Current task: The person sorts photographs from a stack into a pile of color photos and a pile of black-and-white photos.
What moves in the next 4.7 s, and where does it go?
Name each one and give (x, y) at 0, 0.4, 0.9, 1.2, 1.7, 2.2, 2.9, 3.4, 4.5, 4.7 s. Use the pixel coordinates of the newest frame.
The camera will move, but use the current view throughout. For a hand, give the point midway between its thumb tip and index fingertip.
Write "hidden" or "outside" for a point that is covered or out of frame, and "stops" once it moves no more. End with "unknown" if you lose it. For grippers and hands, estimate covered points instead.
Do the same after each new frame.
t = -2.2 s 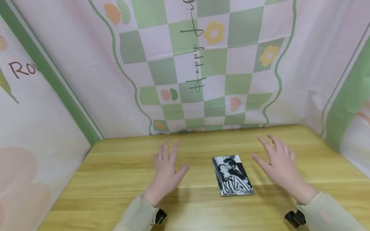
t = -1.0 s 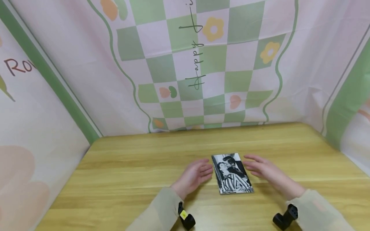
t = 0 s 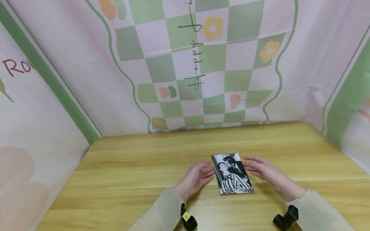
black-and-white photo of a couple, one in stripes: (232, 173) (232, 172) (233, 168) (228, 169) (213, 171) (195, 168) (189, 171) stops
left hand: (217, 163) (217, 162) (221, 166) (218, 168) (205, 168) (187, 167) (183, 168) (183, 170) (184, 165) (188, 163)
right hand: (254, 160) (256, 159) (253, 162) (248, 163) (234, 163) (215, 160) (209, 164) (210, 165) (213, 157) (217, 153)

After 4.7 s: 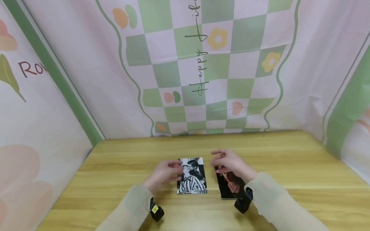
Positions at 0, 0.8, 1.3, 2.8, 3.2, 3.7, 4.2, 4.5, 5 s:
left hand: (190, 167) (214, 166) (223, 173) (224, 175) (225, 175) (224, 175) (224, 174) (224, 173) (221, 171)
right hand: (219, 157) (241, 159) (251, 167) (255, 172) (256, 172) (256, 171) (256, 171) (257, 170) (254, 167)

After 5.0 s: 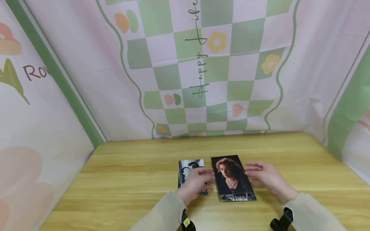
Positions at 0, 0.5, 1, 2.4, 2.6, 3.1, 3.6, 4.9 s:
color portrait photo of a red-haired woman: (231, 174) (222, 172) (208, 174) (155, 177) (153, 178) (152, 179) stops
left hand: (221, 173) (213, 172) (200, 173) (151, 175) (149, 176) (148, 178) (147, 179) (152, 174)
right hand: (254, 169) (245, 168) (229, 169) (177, 173) (174, 174) (173, 176) (172, 176) (177, 167)

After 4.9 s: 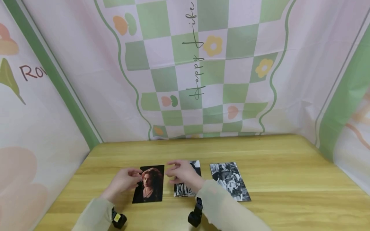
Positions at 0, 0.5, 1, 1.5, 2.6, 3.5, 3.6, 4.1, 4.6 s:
left hand: (149, 176) (166, 169) (185, 169) (203, 173) (219, 179) (222, 181) stops
right hand: (174, 168) (190, 163) (207, 162) (225, 164) (249, 173) stops

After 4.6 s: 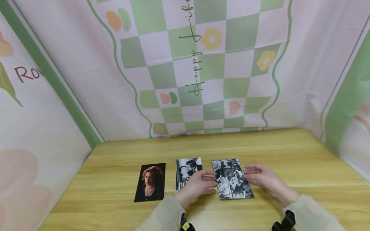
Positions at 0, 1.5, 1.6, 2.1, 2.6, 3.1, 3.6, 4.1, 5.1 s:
black-and-white photo of a busy group scene: (232, 178) (230, 178) (229, 178) (220, 179) (207, 178) (194, 175) (188, 175) stops
left hand: (224, 179) (222, 177) (220, 176) (211, 175) (199, 175) (187, 172) stops
right hand: (254, 172) (250, 173) (249, 173) (240, 172) (227, 170) (214, 168) (208, 170) stops

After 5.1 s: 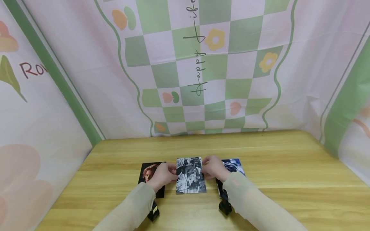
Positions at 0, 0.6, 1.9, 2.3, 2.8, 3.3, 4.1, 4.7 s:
left hand: (186, 173) (187, 167) (212, 168) (218, 174) (224, 178) (226, 180) stops
right hand: (210, 168) (212, 160) (240, 159) (248, 165) (254, 170) stops

